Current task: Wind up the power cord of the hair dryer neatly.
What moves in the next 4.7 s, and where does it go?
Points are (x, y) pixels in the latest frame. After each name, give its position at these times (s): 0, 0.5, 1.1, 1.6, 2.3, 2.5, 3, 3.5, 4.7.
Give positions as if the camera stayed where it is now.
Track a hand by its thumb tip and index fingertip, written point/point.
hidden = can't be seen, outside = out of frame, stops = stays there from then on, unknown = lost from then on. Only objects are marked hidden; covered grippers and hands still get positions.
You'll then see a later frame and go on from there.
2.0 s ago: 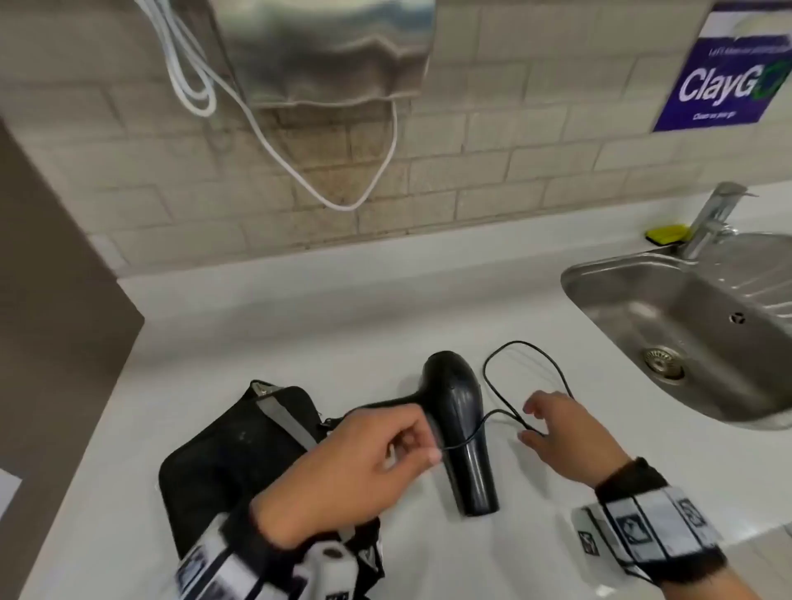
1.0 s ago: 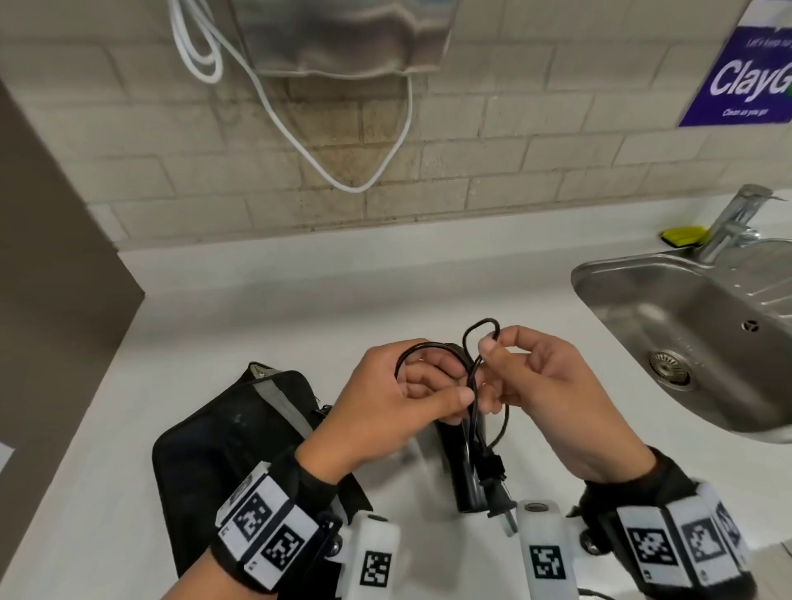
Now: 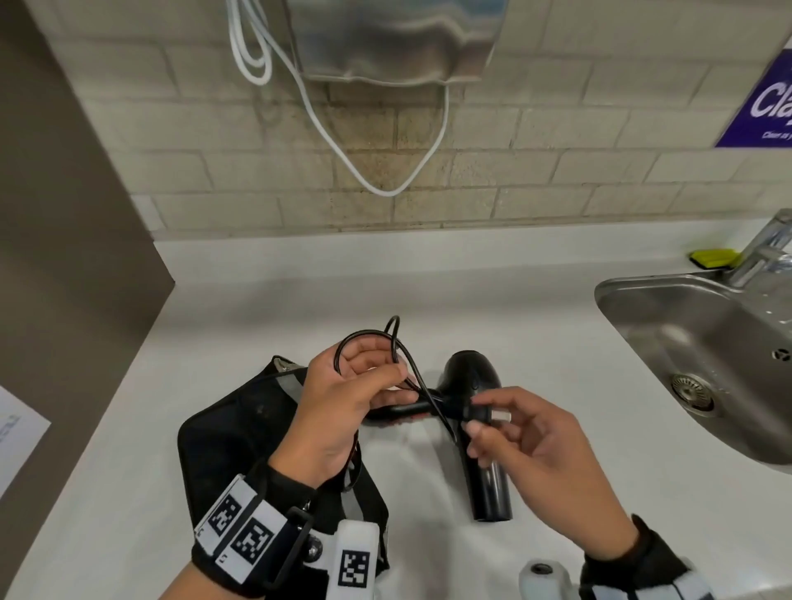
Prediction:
black hair dryer: (473, 402) (473, 402) (473, 402) (473, 402) (473, 402) (473, 402) (473, 402) (405, 442) (386, 440)
black power cord with plug: (398, 359) (390, 363) (404, 372) (423, 393) (415, 345) (379, 315) (472, 252) (455, 215) (368, 311)
left hand: (403, 371)/(397, 349) (384, 372)/(395, 355) (408, 376)/(399, 360) (345, 345)/(348, 361) (412, 319)/(407, 323) (373, 350)/(363, 385) (351, 319)/(342, 356) (409, 215)/(402, 271) (310, 270)/(342, 285)
right hand: (472, 428)/(471, 407) (461, 404)/(468, 379) (410, 429)/(425, 406) (585, 349)/(568, 377) (382, 361)/(375, 344) (405, 307)/(402, 340) (644, 184)/(623, 223) (495, 321)/(504, 273) (411, 401)/(397, 359)

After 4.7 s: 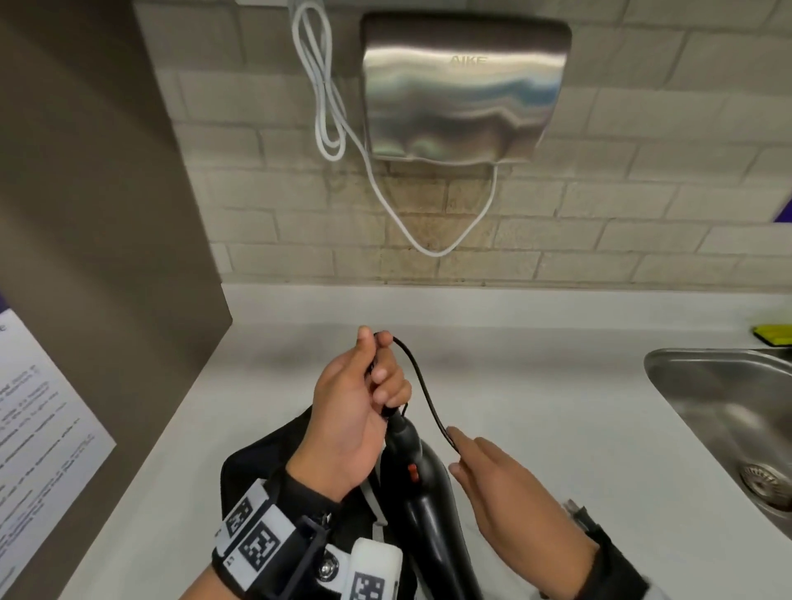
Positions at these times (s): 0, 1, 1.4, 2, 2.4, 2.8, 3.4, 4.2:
black hair dryer: (424, 501) (426, 524) (429, 530) (429, 526) (420, 515) (434, 531) stops
black power cord with plug: (415, 367) (439, 396) (434, 374) (431, 383) (408, 387) (434, 411) (449, 398) (440, 400)
left hand: (365, 326)/(394, 342) (429, 360)/(472, 356) (421, 368)/(441, 406) (408, 364)/(430, 403) (373, 356)/(416, 362) (423, 371)/(461, 383) (443, 393)/(461, 415) (433, 396)/(461, 409)
right hand: (451, 462)/(438, 417) (459, 396)/(435, 397) (445, 367)/(436, 360) (441, 370)/(433, 387) (449, 501)/(436, 489) (457, 457)/(440, 448) (440, 409)/(442, 381) (466, 395)/(470, 397)

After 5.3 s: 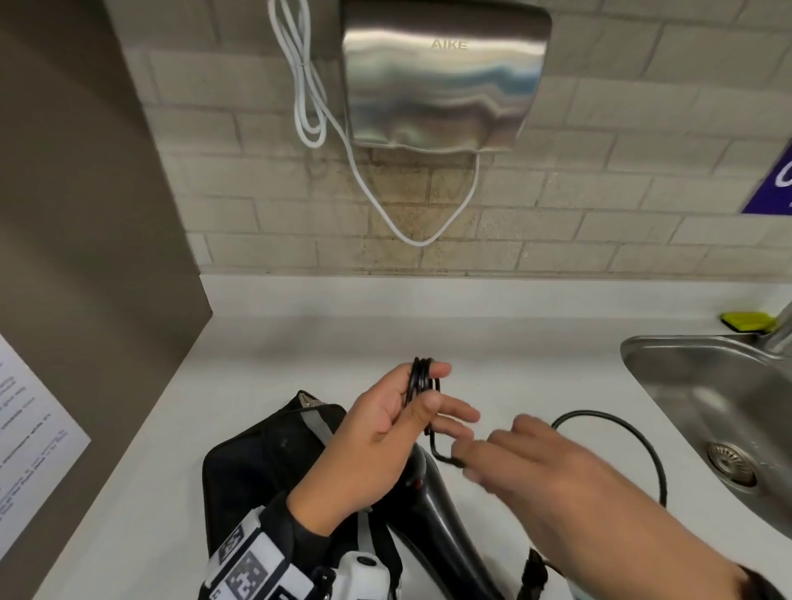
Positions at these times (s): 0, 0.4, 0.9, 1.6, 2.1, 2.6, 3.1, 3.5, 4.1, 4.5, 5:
black hair dryer: (428, 513) (428, 521) (427, 519) (424, 511) (418, 510) (425, 520) (419, 511) (423, 510) (423, 504) (427, 501) (420, 497)
black power cord with plug: (423, 386) (435, 400) (442, 421) (447, 411) (435, 408) (470, 427) (443, 398) (448, 400) (432, 386) (430, 379) (417, 371)
left hand: (432, 393)/(449, 368) (452, 415)/(461, 417) (433, 399)/(442, 435) (426, 394)/(419, 436) (417, 392)/(405, 431) (458, 410)/(438, 446) (422, 380)/(426, 422) (426, 376)/(443, 381) (406, 362)/(416, 392) (413, 362)/(415, 388) (391, 352)/(401, 381)
right hand: (473, 481)/(448, 461) (461, 391)/(452, 398) (448, 397)/(439, 419) (459, 388)/(459, 419) (475, 416)/(473, 420) (508, 351)/(497, 343) (434, 420)/(440, 413) (445, 428)/(460, 433) (434, 409)/(455, 377) (418, 440)/(420, 452) (490, 566)/(488, 552)

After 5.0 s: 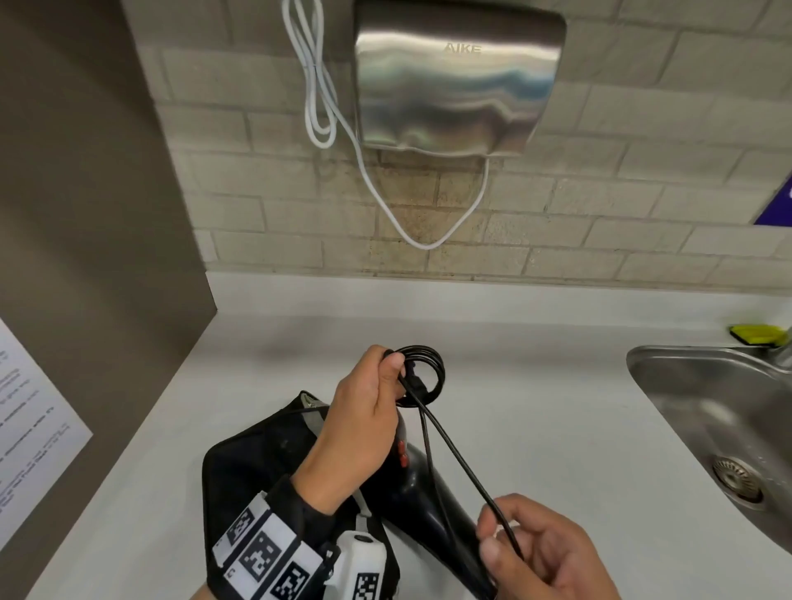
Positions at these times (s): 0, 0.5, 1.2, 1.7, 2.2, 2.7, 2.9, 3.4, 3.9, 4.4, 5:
black hair dryer: (421, 505) (425, 499) (434, 510) (434, 517) (432, 528) (425, 523) (423, 517) (425, 515) (425, 513) (435, 521) (448, 526)
black power cord with plug: (421, 376) (437, 381) (425, 377) (447, 395) (466, 418) (457, 420) (445, 410) (442, 410) (438, 397) (450, 408) (453, 412)
left hand: (395, 356)/(404, 385) (422, 361)/(420, 396) (409, 361)/(410, 393) (437, 377)/(439, 402) (464, 414)/(456, 418) (449, 413)/(438, 437) (440, 403)/(442, 424) (438, 401)/(447, 402) (432, 385)/(436, 401) (442, 388)/(445, 406) (447, 393)/(448, 406)
right hand: (491, 579)/(489, 564) (489, 554)/(441, 518) (543, 451)/(534, 427) (464, 392)/(451, 400) (456, 366)/(448, 387) (479, 389)/(464, 392) (450, 438)/(453, 421) (445, 420)/(437, 419) (430, 424)/(423, 412) (416, 477)/(429, 459) (460, 464)/(458, 483)

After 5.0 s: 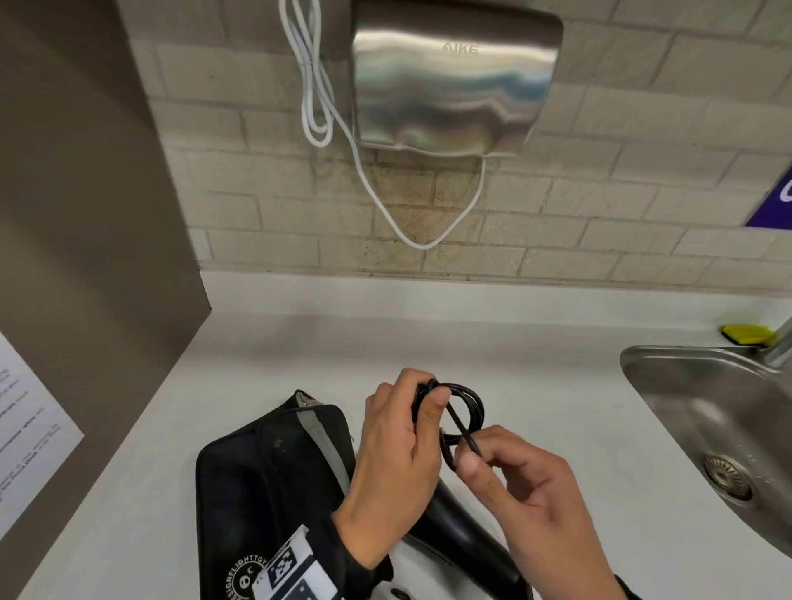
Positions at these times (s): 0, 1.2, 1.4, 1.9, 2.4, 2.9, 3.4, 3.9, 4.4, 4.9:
black hair dryer: (445, 526) (415, 507) (423, 513) (412, 507) (408, 508) (417, 512) (419, 516) (412, 523) (416, 508) (413, 506)
black power cord with plug: (450, 412) (409, 381) (420, 390) (391, 378) (392, 377) (418, 383) (427, 396) (433, 413) (416, 395) (418, 395)
left hand: (444, 393)/(445, 406) (400, 362)/(406, 374) (409, 373)/(416, 382) (383, 361)/(392, 372) (385, 357)/(398, 355) (411, 367)/(417, 381) (415, 384)/(426, 396) (442, 410)/(430, 420) (406, 382)/(413, 392) (412, 367)/(423, 395)
right hand: (458, 465)/(455, 483) (491, 577)/(510, 548) (538, 490)/(521, 453) (585, 491)/(552, 508) (544, 421)/(552, 464) (416, 427)/(421, 413) (444, 381)/(432, 388) (431, 369)/(429, 372) (418, 410)/(416, 407) (424, 407)/(435, 387)

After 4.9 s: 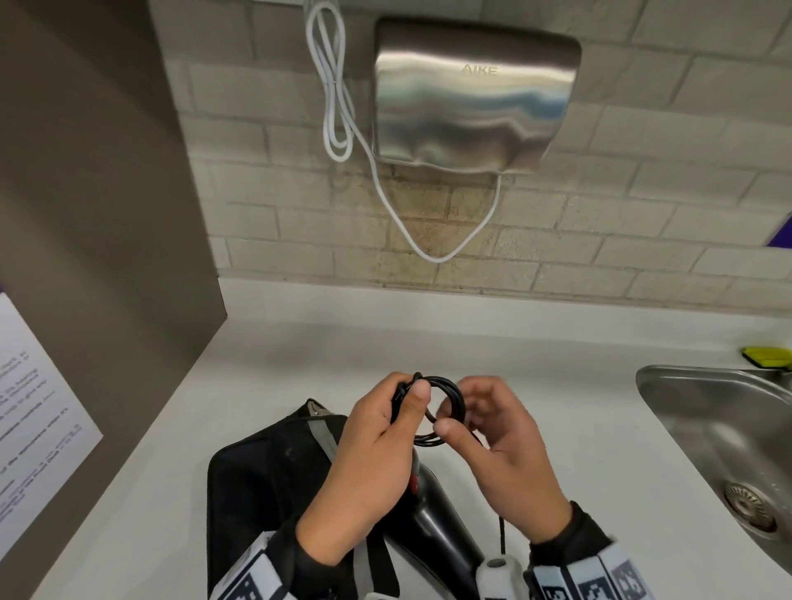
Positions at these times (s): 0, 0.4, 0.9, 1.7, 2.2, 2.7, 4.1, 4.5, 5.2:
black hair dryer: (424, 522) (429, 529) (437, 530) (422, 527) (416, 525) (417, 529) (419, 533) (418, 538) (413, 533)
black power cord with plug: (432, 409) (435, 410) (434, 410) (417, 395) (416, 397) (433, 402) (454, 436) (448, 440) (443, 426)
left hand: (426, 381)/(437, 410) (429, 380)/(439, 406) (420, 372)/(431, 398) (396, 360)/(409, 396) (400, 372)/(412, 383) (415, 368)/(426, 396) (469, 429)/(453, 427) (454, 421)/(446, 434) (446, 409)/(448, 396)
right hand: (437, 422)/(448, 402) (427, 430)/(416, 440) (436, 503)/(436, 488) (519, 473)/(531, 471) (586, 460)/(552, 484) (575, 397)/(553, 424) (475, 369)/(470, 375) (464, 392)/(447, 404) (454, 430)/(444, 427)

